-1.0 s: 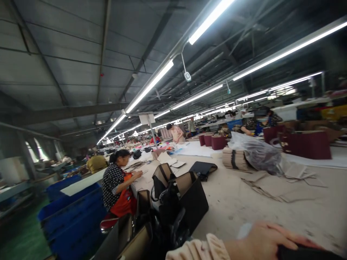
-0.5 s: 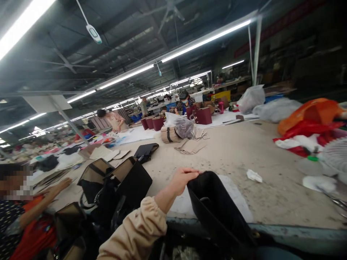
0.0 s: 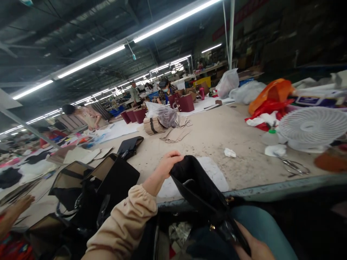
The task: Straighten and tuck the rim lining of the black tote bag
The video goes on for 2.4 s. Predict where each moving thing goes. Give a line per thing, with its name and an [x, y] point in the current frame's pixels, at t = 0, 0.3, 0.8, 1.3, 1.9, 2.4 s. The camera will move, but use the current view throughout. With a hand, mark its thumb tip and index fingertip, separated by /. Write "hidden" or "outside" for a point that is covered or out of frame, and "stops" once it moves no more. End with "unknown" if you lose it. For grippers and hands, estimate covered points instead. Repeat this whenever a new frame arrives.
left hand: [184, 157]/[180, 158] [176, 161]/[176, 156] [192, 197]/[197, 191] [209, 224]/[225, 221] [197, 215]/[205, 203] [167, 199]/[181, 196]
right hand: [233, 238]/[222, 218] [232, 235]/[222, 214] [233, 237]/[222, 214] [231, 237]/[221, 212] [228, 230]/[222, 224] [263, 238]/[255, 229]

